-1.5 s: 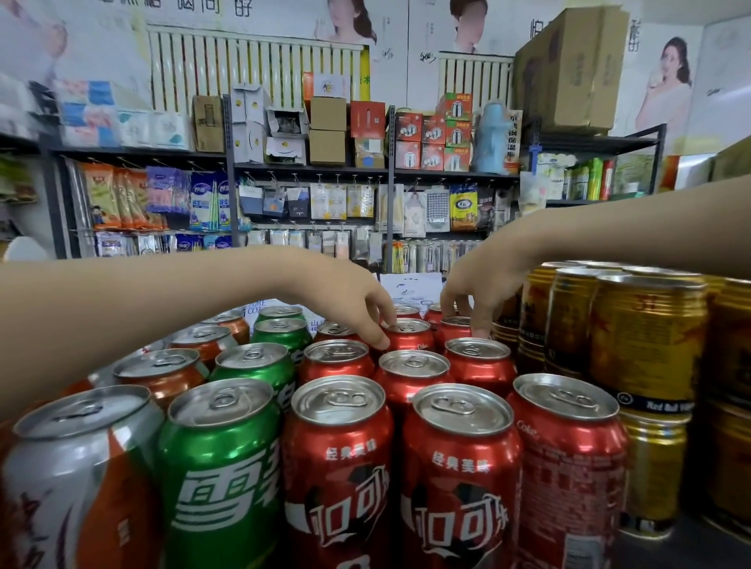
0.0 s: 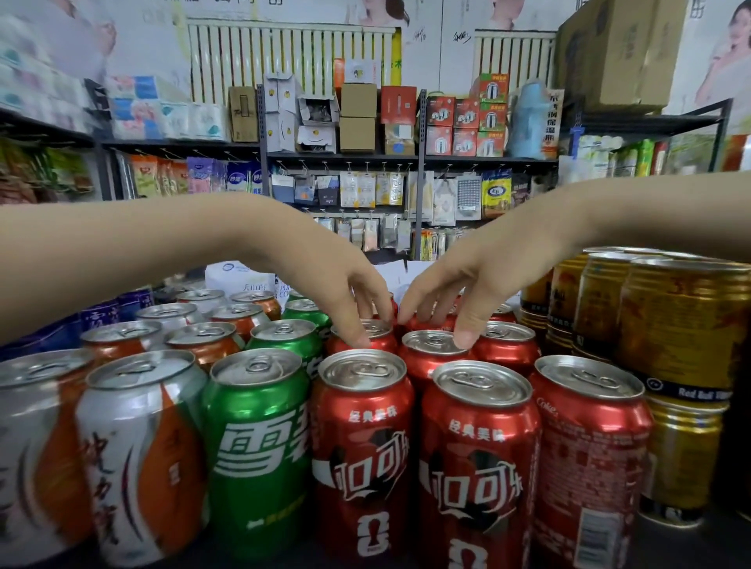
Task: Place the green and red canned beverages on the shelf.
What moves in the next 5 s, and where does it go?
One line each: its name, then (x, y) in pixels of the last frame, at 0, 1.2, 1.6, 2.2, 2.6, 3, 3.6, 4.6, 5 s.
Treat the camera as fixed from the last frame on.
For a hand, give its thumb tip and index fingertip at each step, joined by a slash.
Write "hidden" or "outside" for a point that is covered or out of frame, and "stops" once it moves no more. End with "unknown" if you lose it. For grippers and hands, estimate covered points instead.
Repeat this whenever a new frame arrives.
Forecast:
red Coca-Cola can with football print: (361, 460) (361, 460) (361, 460) (361, 448) (366, 445) (368, 443) (368, 443) (370, 453) (375, 453)
red Coca-Cola can with football print: (479, 472) (479, 472) (479, 472) (472, 470) (464, 446) (471, 465) (471, 465) (459, 451) (467, 444)
red Coca-Cola can: (587, 467) (587, 467) (587, 467) (587, 467) (587, 467) (577, 466) (571, 457) (563, 449) (563, 449)
left hand: (364, 361)/(380, 344) (435, 334)/(422, 321) (444, 347)/(429, 329) (428, 420)/(417, 372) (432, 411)/(407, 361) (414, 428)/(412, 355) (423, 430)/(400, 348) (431, 392)/(390, 339) (381, 409)/(351, 321)

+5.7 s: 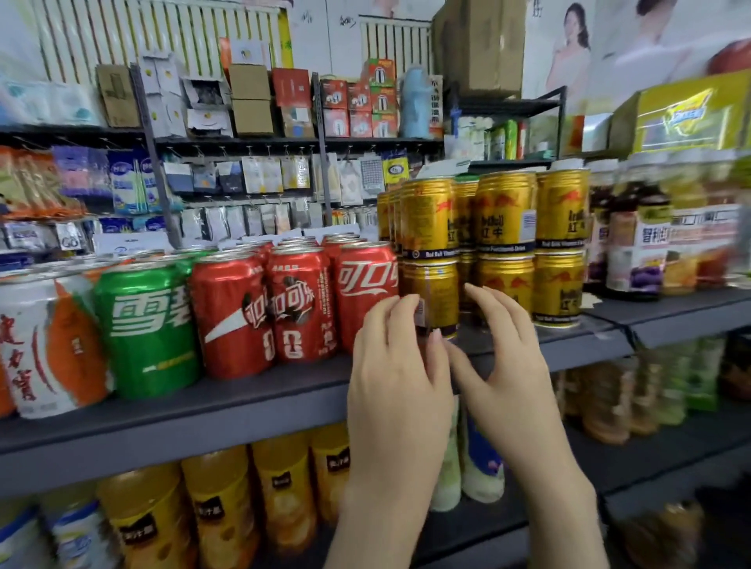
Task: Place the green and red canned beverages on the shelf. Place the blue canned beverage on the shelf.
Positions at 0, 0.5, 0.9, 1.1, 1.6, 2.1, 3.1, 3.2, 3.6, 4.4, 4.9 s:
gold Red Bull can: (432, 297) (448, 295) (454, 299) (461, 300) (464, 297) (457, 299) hidden hidden hidden hidden hidden
gold Red Bull can: (428, 219) (448, 219) (454, 219) (462, 218) (464, 217) (457, 217) hidden hidden hidden hidden hidden
left hand: (431, 331)/(415, 293) (472, 290)/(410, 272) (478, 293)/(434, 275) (483, 296)/(444, 268) (497, 295)/(427, 266) (480, 299)/(439, 271) outside outside outside outside outside
right hand: (439, 339)/(459, 282) (527, 311)/(548, 261) (489, 321)/(535, 274) (486, 330)/(529, 281) (549, 292)/(597, 239) (545, 293)/(553, 248) outside outside outside outside outside

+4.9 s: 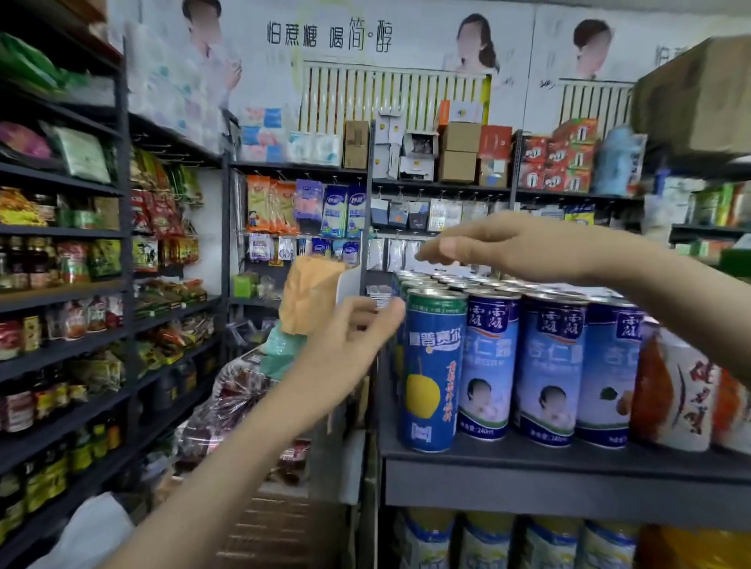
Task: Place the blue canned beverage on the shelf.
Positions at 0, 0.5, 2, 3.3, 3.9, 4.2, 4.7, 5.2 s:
left hand: (410, 298)/(395, 305) (380, 256)/(393, 271) (422, 262)/(425, 246) (408, 275)/(412, 281) (379, 259)/(395, 260) (390, 273)/(395, 277) (479, 321)/(441, 284) (450, 246)/(428, 258)
right hand: (433, 246)/(408, 258) (446, 299)/(394, 283) (453, 277)/(434, 267) (435, 276)/(430, 268) (433, 285)/(397, 278) (430, 292)/(393, 284) (420, 289)/(397, 290) (422, 269)/(394, 269)

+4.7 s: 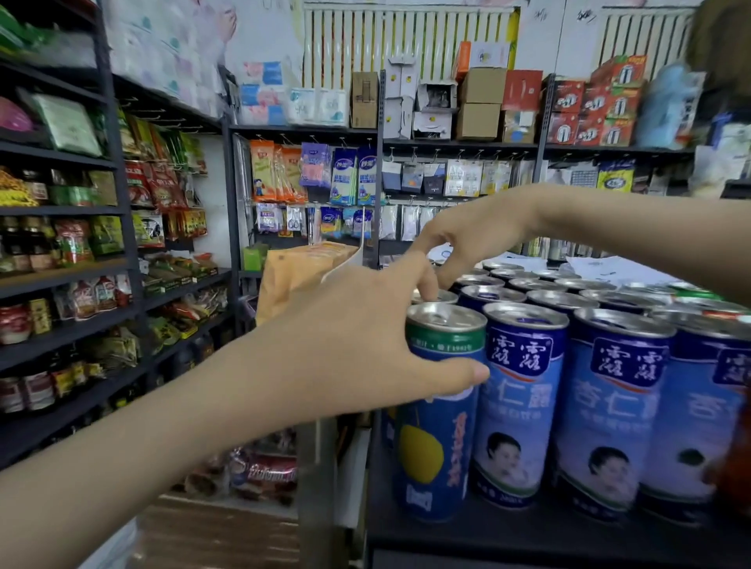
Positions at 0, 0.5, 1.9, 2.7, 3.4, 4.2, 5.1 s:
blue pear juice can with green rim: (438, 413) (415, 403) stops
blue almond milk can: (518, 405) (518, 405) (518, 405) (518, 405) (502, 399) (492, 402) (483, 398)
blue almond milk can: (610, 414) (610, 414) (610, 414) (610, 414) (607, 422) (578, 417) (562, 409)
blue almond milk can: (692, 420) (692, 420) (692, 420) (692, 420) (692, 420) (692, 420) (667, 427)
left hand: (509, 377)/(452, 307) (466, 259)/(434, 265) (392, 262)/(406, 264) (450, 208)/(439, 234) (577, 333)/(515, 290) (595, 352)/(534, 306) (607, 374)/(559, 299)
right hand: (427, 294)/(396, 296) (430, 266)/(394, 267) (430, 270)/(394, 262) (469, 252)/(435, 234) (648, 407)/(580, 328) (609, 386)/(555, 299) (686, 382)/(625, 302)

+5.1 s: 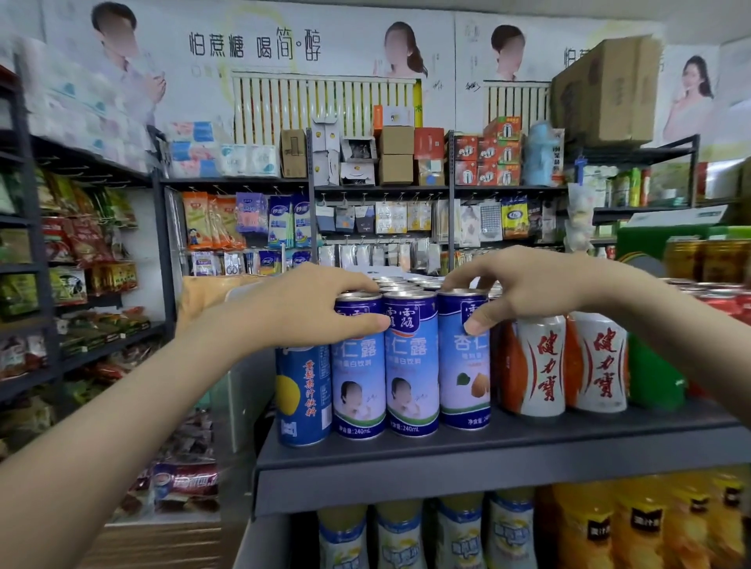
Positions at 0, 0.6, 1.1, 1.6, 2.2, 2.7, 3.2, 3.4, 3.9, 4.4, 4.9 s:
left hand: (396, 318)/(390, 284) (353, 267)/(361, 268) (369, 292)/(377, 280) (371, 273)/(381, 277) (369, 278)/(371, 278) (365, 265)/(368, 278) (360, 274)/(363, 276) stops
right hand: (459, 324)/(433, 283) (472, 292)/(436, 283) (462, 299)/(417, 287) (470, 289)/(424, 276) (450, 292)/(402, 284) (451, 273)/(412, 263) (441, 285)/(422, 287) (441, 286)/(423, 289) (444, 288)/(418, 289) (432, 272)/(390, 280) (418, 269)/(387, 265)

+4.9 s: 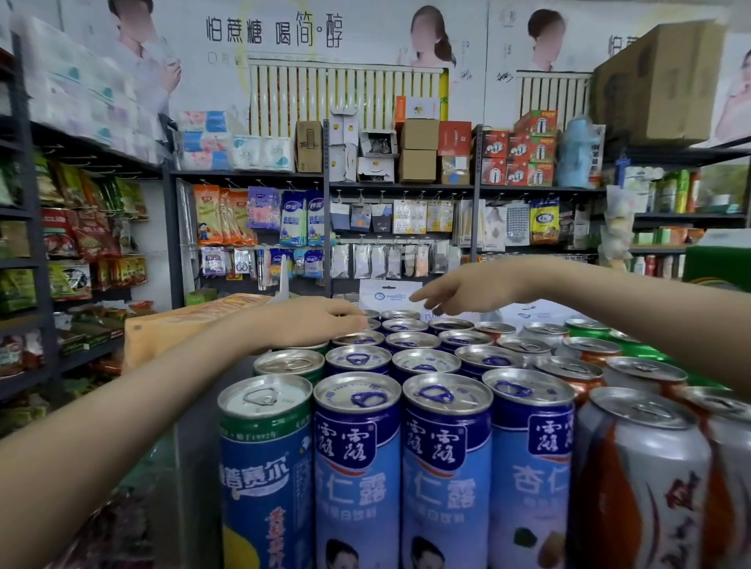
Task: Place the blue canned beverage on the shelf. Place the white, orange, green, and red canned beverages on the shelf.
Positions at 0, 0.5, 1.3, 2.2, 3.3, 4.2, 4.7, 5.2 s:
white and orange Jianlibao can: (641, 481) (641, 481) (623, 491) stops
white and orange Jianlibao can: (722, 475) (722, 475) (728, 489) (732, 494) stops
left hand: (374, 316)/(375, 317) (472, 304)/(450, 312) (698, 452)/(603, 380) (614, 364)/(601, 355) (548, 357)/(534, 345) (515, 341)/(501, 329) (541, 316)/(521, 313) outside
right hand: (450, 309)/(408, 299) (543, 342)/(525, 341) (728, 486)/(623, 358) (707, 383)/(631, 353) (613, 360)/(546, 342) (558, 337)/(520, 327) (560, 333)/(528, 309) outside

